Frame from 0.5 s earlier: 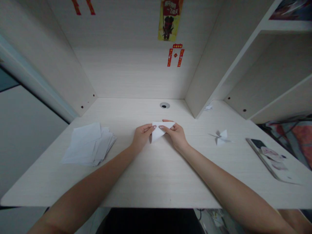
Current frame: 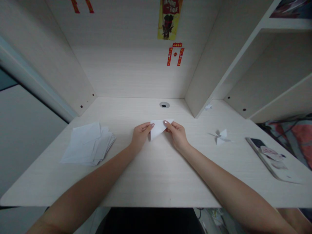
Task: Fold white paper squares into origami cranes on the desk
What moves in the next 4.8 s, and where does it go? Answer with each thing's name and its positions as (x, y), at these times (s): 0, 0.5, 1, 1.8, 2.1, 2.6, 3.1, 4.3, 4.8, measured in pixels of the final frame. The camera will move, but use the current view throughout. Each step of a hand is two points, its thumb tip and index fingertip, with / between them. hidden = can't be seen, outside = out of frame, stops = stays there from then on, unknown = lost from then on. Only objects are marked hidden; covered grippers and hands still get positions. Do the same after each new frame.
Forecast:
right hand: (165, 122)/(165, 127) (170, 120)/(168, 121) (171, 119)/(170, 121) (171, 119)/(170, 119) (170, 119)/(170, 119) (170, 120)/(170, 119) (170, 120)/(168, 120) (169, 120)/(168, 122) (160, 126)/(162, 133)

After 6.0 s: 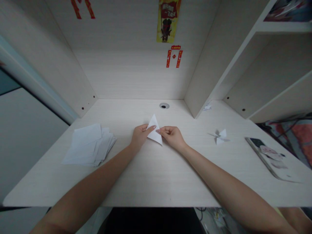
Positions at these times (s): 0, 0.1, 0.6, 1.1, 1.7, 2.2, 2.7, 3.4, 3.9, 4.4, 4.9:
folded white paper square: (155, 131) (154, 131) (151, 130) (150, 130) (147, 127) (159, 121) (162, 121) (161, 119) (162, 121) (162, 122) (164, 119)
left hand: (156, 127)/(156, 129) (155, 127)/(155, 129) (152, 125)/(152, 128) (151, 125)/(152, 127) (147, 121)/(148, 124) (158, 130)/(155, 123) (161, 134)/(161, 137) (160, 133)/(160, 136) (157, 131)/(160, 130) (158, 130)/(161, 126) (159, 131)/(160, 126)
right hand: (158, 131)/(157, 134) (158, 131)/(157, 135) (155, 135)/(156, 139) (155, 145)/(156, 149) (161, 130)/(164, 142) (160, 128)/(161, 131) (170, 120)/(171, 123) (182, 114)/(179, 117) (162, 126)/(168, 112) stops

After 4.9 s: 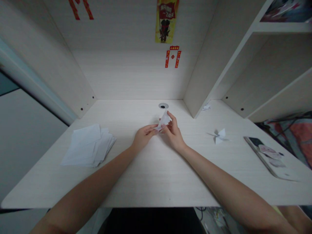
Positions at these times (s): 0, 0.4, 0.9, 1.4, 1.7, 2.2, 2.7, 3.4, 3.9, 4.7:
folded white paper square: (163, 120) (159, 121) (156, 125) (150, 121) (151, 122) (155, 123) (158, 123) (159, 120) (158, 118) (161, 119)
left hand: (158, 131)/(159, 126) (154, 126)/(156, 124) (153, 125)/(155, 125) (144, 120)/(147, 122) (145, 120)/(148, 121) (147, 124)/(148, 118) (154, 126)/(153, 123) (154, 126)/(153, 126) (150, 123)/(152, 126) (155, 128)/(151, 120)
right hand: (162, 126)/(168, 113) (163, 127)/(166, 115) (166, 127)/(160, 124) (160, 130)/(158, 121) (158, 132)/(157, 123) (162, 126)/(162, 129) (164, 124)/(164, 121) (167, 121)/(166, 121) (169, 119)/(168, 124) (167, 121)/(170, 116)

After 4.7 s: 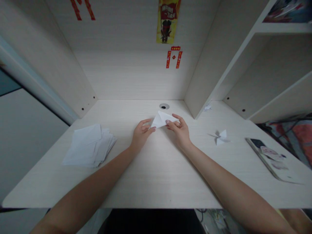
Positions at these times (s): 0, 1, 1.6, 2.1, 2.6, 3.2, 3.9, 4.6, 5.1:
folded white paper square: (162, 120) (158, 130) stops
left hand: (156, 129)/(151, 121) (156, 128)/(155, 133) (155, 127)/(156, 132) (155, 127)/(155, 133) stops
right hand: (168, 121)/(171, 117) (161, 128)/(160, 127) (161, 128)/(160, 129) (167, 123)/(166, 127) (169, 121)/(168, 125) stops

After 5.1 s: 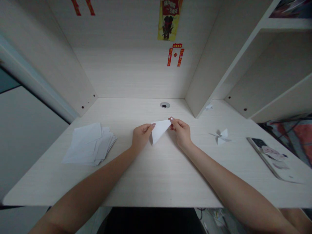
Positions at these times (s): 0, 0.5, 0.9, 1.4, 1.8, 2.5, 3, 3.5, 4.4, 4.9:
folded white paper square: (159, 129) (159, 129) (158, 129) (159, 129) (158, 128) (155, 126) (157, 123) (160, 125) (157, 121) (154, 133)
left hand: (154, 126)/(154, 133) (154, 125)/(154, 133) (153, 125)/(153, 132) (154, 125)/(154, 133) (153, 124)/(154, 130) (149, 121)/(150, 129) (160, 130)/(159, 131) (162, 132)/(161, 134) (160, 129)/(159, 129) (154, 124)/(154, 131)
right hand: (172, 119)/(169, 122) (172, 119)/(169, 122) (172, 119)/(169, 122) (173, 119)/(170, 124) (159, 128)/(161, 133) (159, 129)/(160, 133) (162, 127)/(162, 132) (172, 119)/(171, 125) (162, 127)/(160, 130) (159, 131)/(161, 136)

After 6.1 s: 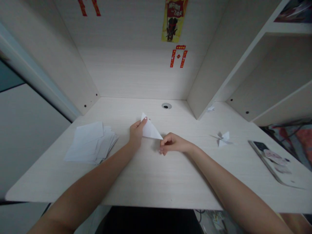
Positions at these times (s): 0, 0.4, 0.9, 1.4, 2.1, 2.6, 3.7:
folded white paper square: (149, 129) (151, 129) (153, 124) (161, 125) stops
left hand: (147, 119)/(149, 122) (148, 120)/(151, 123) (150, 119)/(154, 124) (157, 126)/(159, 124) (158, 128)/(159, 124) (150, 121)/(154, 116) (157, 129)/(155, 120)
right hand: (160, 150)/(163, 154) (160, 134)/(164, 130) (160, 133)/(157, 126) (172, 121)/(168, 123) (170, 123)/(170, 120) (176, 124)/(170, 124) (172, 122)/(166, 120)

